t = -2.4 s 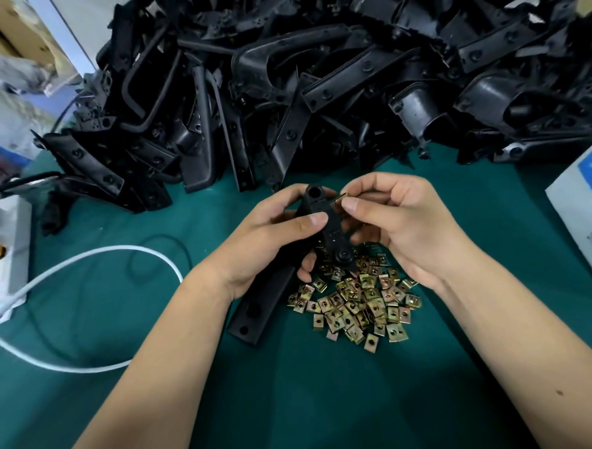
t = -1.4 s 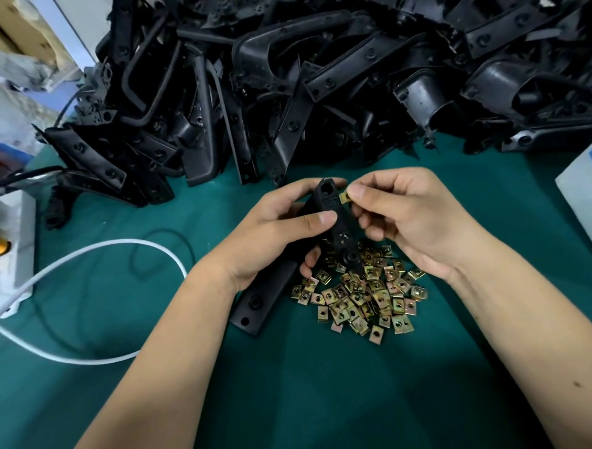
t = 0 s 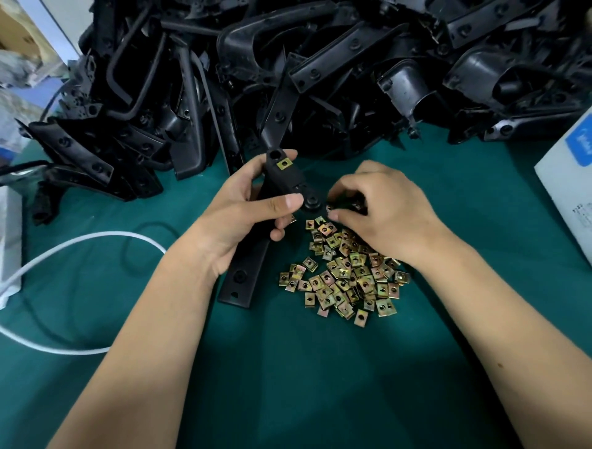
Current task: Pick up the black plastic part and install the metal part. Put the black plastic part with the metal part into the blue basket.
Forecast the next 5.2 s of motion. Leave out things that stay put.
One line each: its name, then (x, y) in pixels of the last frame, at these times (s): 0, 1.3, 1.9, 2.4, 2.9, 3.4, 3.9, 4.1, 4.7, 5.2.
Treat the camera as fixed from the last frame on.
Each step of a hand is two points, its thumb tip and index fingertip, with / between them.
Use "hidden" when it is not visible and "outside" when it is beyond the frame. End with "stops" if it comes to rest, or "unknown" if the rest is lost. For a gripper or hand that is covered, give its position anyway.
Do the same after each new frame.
black plastic bracket: (263, 227) (262, 233) (267, 239) (269, 231) (273, 233) (284, 221) outside outside outside hidden
brass clip nut: (285, 164) (293, 170) (297, 175) (294, 167) (289, 164) (304, 148) outside hidden hidden hidden
brass clip nut: (329, 211) (320, 192) (316, 203) (315, 191) (311, 187) (326, 175) hidden hidden hidden hidden
left hand: (299, 204)/(299, 159) (309, 216)/(305, 162) (319, 218)/(307, 166) (288, 173)/(295, 171) (282, 168)/(287, 151) (296, 156)/(300, 137) outside outside outside outside
right hand: (324, 211)/(327, 201) (324, 189)/(323, 188) (318, 197)/(320, 197) (300, 202)/(314, 194) (294, 193)/(310, 197) (309, 180)/(328, 184) outside outside outside outside

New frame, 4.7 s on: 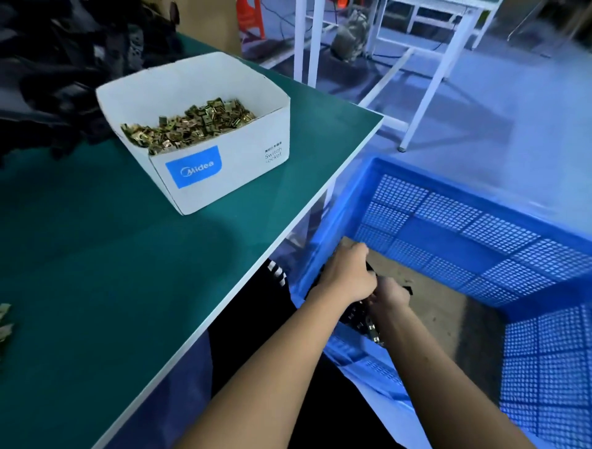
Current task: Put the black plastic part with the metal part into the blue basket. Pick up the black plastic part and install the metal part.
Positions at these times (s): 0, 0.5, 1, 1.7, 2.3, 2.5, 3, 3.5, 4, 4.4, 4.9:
left hand: (371, 271)/(366, 258) (20, 139)/(21, 126) outside outside outside outside outside outside outside outside outside
right hand: (373, 287)/(377, 284) (51, 131)/(26, 131) outside outside outside outside outside outside outside outside outside

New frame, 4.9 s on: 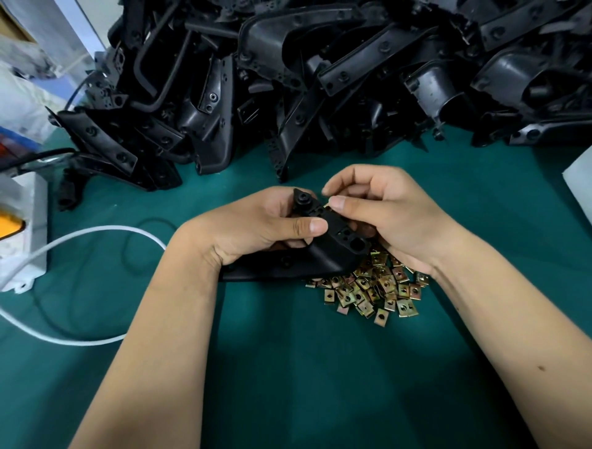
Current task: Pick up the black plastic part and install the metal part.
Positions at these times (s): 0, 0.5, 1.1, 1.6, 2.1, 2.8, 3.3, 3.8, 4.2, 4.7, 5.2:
black plastic bracket: (305, 262) (305, 263) (312, 267) (290, 238) (300, 241) (295, 244) (295, 244) (296, 244) (295, 244) (298, 240) (302, 232)
brass clip nut: (327, 205) (328, 208) (330, 222) (294, 189) (304, 189) (304, 191) (304, 191) (305, 192) (305, 192) (306, 187) (310, 177)
brass clip nut: hidden hidden hidden (369, 205) (348, 189) (339, 197) (340, 195) (341, 202) (338, 206) (334, 203) (342, 185)
left hand: (327, 225)/(329, 220) (326, 228)/(326, 223) (341, 234)/(331, 236) (319, 219)/(299, 206) (329, 222)/(304, 204) (329, 226)/(304, 206) (327, 225)/(302, 206) (331, 226)/(304, 206) (332, 225)/(305, 208) (332, 217)/(314, 207) (320, 190)/(316, 167)
right hand: (331, 204)/(325, 199) (332, 204)/(334, 188) (332, 216)/(330, 196) (361, 197)/(378, 198) (343, 178)/(343, 186) (343, 198)/(330, 189) (345, 187)/(343, 199) (341, 190)/(343, 197) (335, 193)/(342, 193) (333, 188)/(333, 189) (328, 202)/(339, 190)

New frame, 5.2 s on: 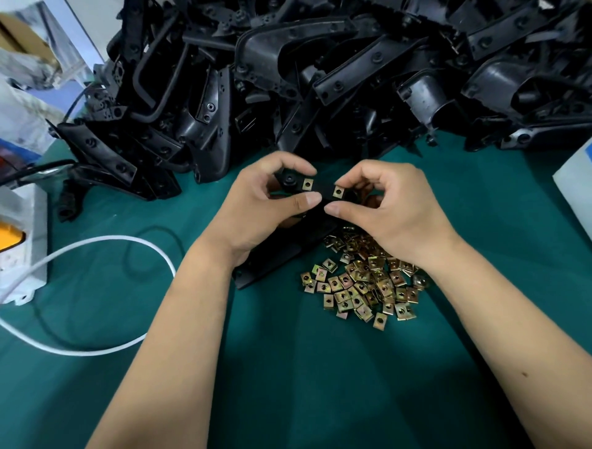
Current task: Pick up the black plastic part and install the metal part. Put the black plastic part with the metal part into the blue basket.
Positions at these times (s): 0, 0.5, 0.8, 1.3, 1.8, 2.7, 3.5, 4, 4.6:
black plastic bracket: (301, 239) (307, 245) (313, 232) outside outside hidden hidden hidden hidden
black plastic bracket: (296, 128) (296, 128) (296, 128) (296, 128) (296, 128) (296, 128) (296, 128) (266, 145) (265, 159)
brass clip nut: (339, 192) (339, 199) (336, 177) hidden hidden hidden hidden hidden hidden
left hand: (318, 197)/(313, 175) (321, 208)/(313, 195) (319, 190)/(309, 179) outside outside outside (297, 167)/(278, 135) (265, 173)/(262, 178) (298, 173)/(304, 162)
right hand: (326, 208)/(336, 196) (327, 214)/(337, 205) (328, 192)/(332, 185) outside outside outside (304, 225)/(325, 220) (326, 182)/(358, 219) (344, 177)/(338, 195)

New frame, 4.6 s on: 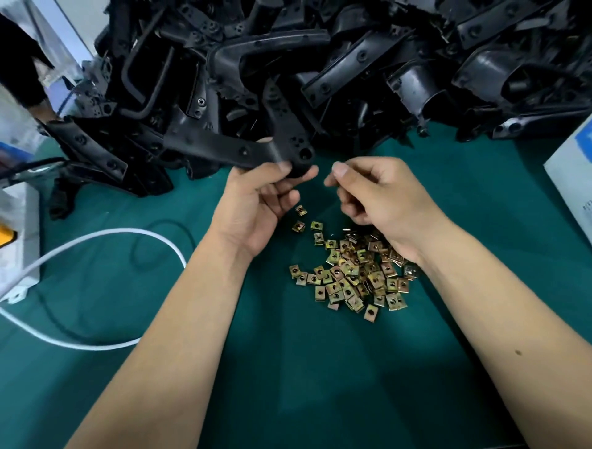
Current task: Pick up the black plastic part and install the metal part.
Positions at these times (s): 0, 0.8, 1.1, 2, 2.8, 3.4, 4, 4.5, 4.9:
black plastic bracket: (254, 153) (252, 163) (257, 164) (264, 165) (272, 167) (279, 171) (247, 165) (275, 176) (276, 178)
brass clip nut: hidden (330, 180) (337, 173) (333, 164) (331, 171) (329, 185) (303, 156) (329, 198) (331, 196)
brass clip nut: hidden hidden hidden hidden hidden hidden (355, 219) (345, 166) (340, 165)
left hand: (287, 166)/(293, 154) (291, 150)/(276, 151) (297, 159)/(281, 153) (302, 163)/(292, 160) (314, 169)/(303, 165) (319, 183)/(305, 169) (288, 156)/(267, 160) (321, 185)/(302, 173) (327, 188)/(305, 175)
right hand: (334, 169)/(328, 188) (332, 182)/(325, 169) (339, 167)/(333, 170) (343, 169)/(331, 163) (337, 173)/(332, 168) (334, 184)/(340, 162) (351, 227)/(356, 211) (351, 173)/(349, 171) (349, 167)/(343, 163)

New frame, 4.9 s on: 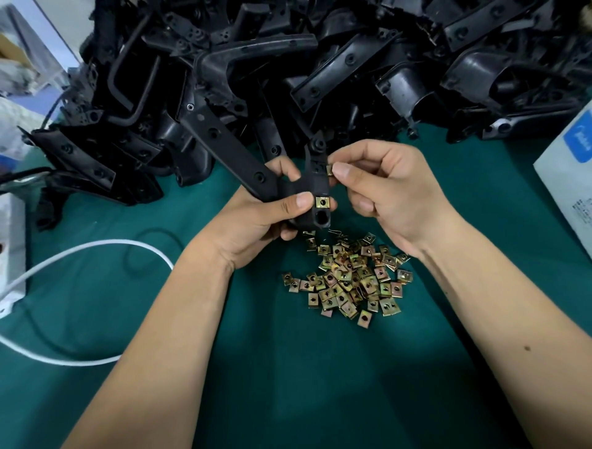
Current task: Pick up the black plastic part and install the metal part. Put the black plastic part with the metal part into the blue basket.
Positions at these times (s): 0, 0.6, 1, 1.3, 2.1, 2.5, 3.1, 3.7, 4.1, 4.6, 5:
black plastic bracket: (265, 184) (273, 189) (269, 182) (283, 183) outside outside hidden hidden hidden hidden hidden
black plastic bracket: (192, 157) (192, 157) (192, 157) (192, 157) (192, 157) (192, 157) (192, 157) (192, 157) (192, 157) (192, 157) (192, 139)
brass clip nut: (322, 202) (331, 212) (328, 202) hidden hidden hidden hidden hidden hidden hidden hidden
left hand: (316, 194)/(295, 181) (328, 206)/(295, 196) (318, 194)/(294, 187) (332, 205)/(300, 190) outside outside outside (398, 162)/(414, 158) (237, 182)/(219, 152) (233, 178)/(211, 163) (224, 158)/(186, 150)
right hand: (339, 171)/(333, 168) (333, 171)/(333, 158) (344, 155)/(332, 175) (315, 176)/(323, 176) outside outside outside (406, 179)/(393, 176) (245, 236)/(266, 217) (234, 242)/(264, 240) (225, 235)/(270, 233)

